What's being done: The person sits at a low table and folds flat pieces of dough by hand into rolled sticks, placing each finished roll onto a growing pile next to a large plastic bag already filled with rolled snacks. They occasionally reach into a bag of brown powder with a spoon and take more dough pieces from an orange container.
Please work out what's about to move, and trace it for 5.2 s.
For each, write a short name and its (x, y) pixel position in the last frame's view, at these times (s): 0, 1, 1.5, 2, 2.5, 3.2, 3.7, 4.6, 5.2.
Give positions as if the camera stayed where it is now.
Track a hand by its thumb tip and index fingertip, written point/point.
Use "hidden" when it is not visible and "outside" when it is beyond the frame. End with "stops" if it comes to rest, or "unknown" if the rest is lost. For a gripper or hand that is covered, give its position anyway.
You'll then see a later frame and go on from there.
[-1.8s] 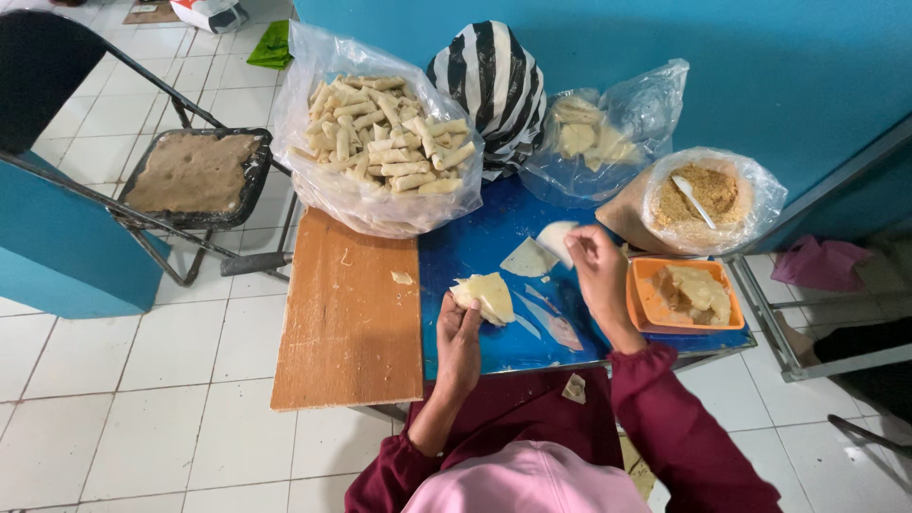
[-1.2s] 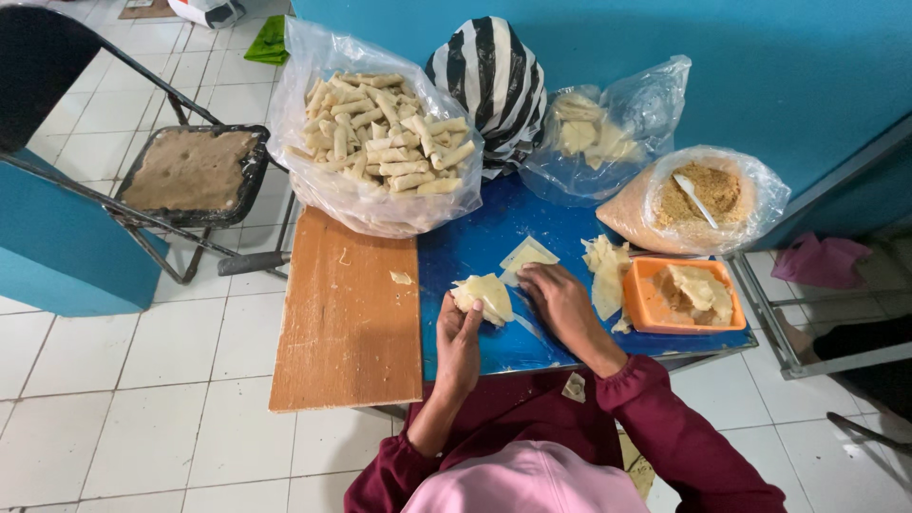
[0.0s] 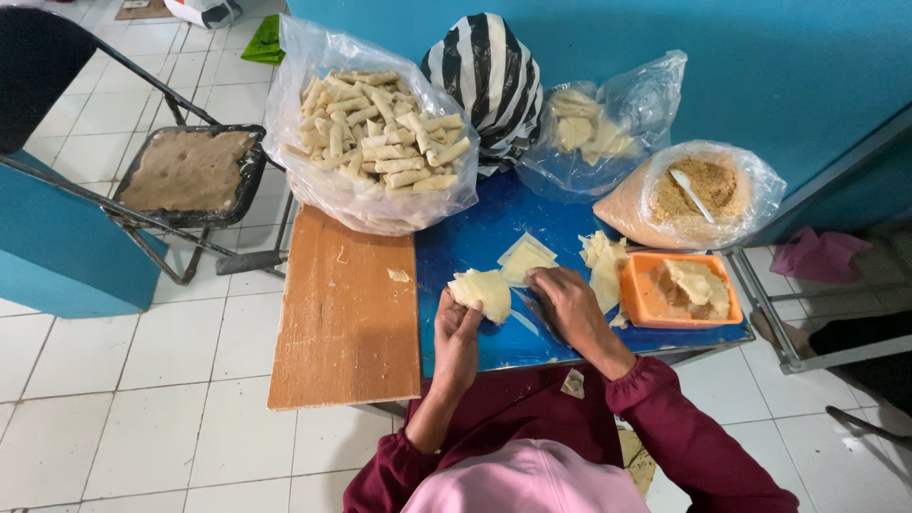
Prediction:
thin dough wrapper: hidden hidden hidden hidden hidden (549, 261) (524, 270) (518, 271) hidden
left hand: (478, 302)/(475, 279) (474, 296)/(482, 283) (490, 304)/(485, 292) (491, 304)/(491, 302) (490, 307)/(488, 308) (470, 299)/(479, 295) (469, 301)/(472, 295) (475, 298)/(474, 296) (463, 298)/(467, 293)
right hand: (538, 290)/(530, 278) (565, 279)/(561, 258) (503, 298)/(499, 293) (515, 302)/(511, 302) (516, 300)/(504, 301) (572, 247)/(564, 244) (528, 291)/(527, 282) (562, 270)/(560, 265) (531, 305)/(523, 294)

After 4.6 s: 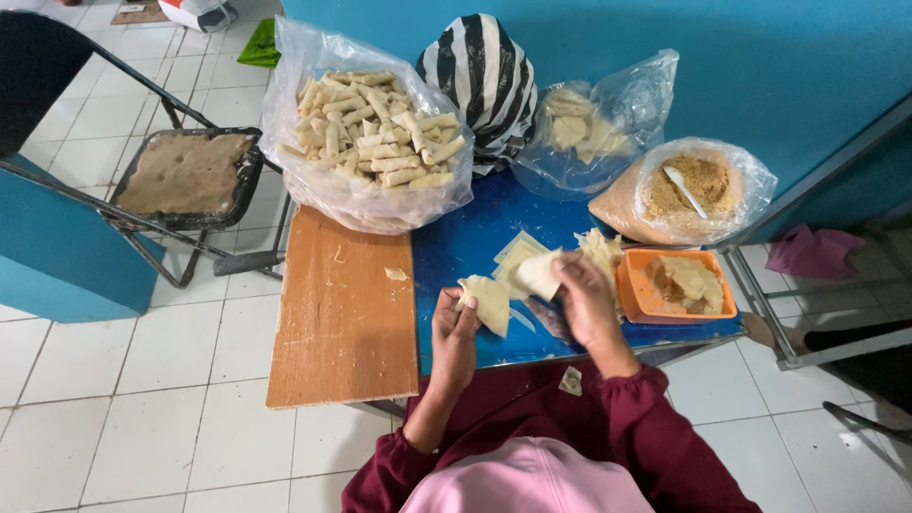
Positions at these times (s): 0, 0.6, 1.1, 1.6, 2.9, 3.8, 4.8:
thin dough wrapper: hidden hidden hidden (513, 293) (494, 287) (513, 299) (517, 280)
left hand: (473, 297)/(472, 295) (461, 297)/(464, 291) (474, 301)/(475, 296) (481, 301)/(473, 297) (492, 306)/(482, 295) (487, 304)/(489, 303) (464, 300)/(462, 294)
right hand: (558, 268)/(557, 263) (528, 303)/(520, 292) (490, 302)/(495, 292) (523, 291)/(519, 286) (503, 312)/(503, 277) (526, 301)/(509, 280) (528, 278)/(529, 273)

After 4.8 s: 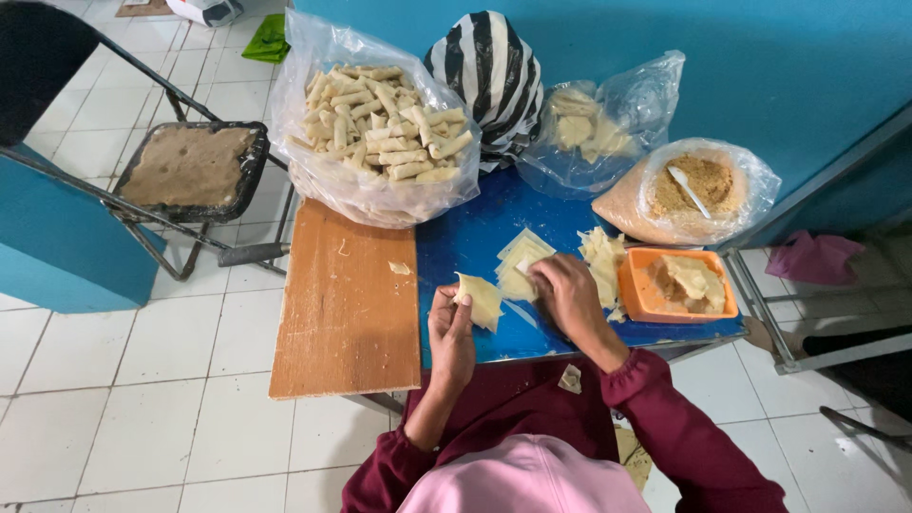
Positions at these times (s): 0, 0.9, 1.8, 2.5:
stack of thin dough wrappers: (479, 301) (501, 304) (489, 319) (476, 318)
thin dough wrapper: hidden hidden (496, 302) (523, 283)
left hand: (466, 297)/(464, 290) (516, 319)/(508, 307) (497, 323)/(484, 314) (477, 314)/(470, 313)
right hand: (530, 276)/(531, 271) (510, 308)/(515, 292) (512, 316)/(506, 313) (535, 312)/(529, 303)

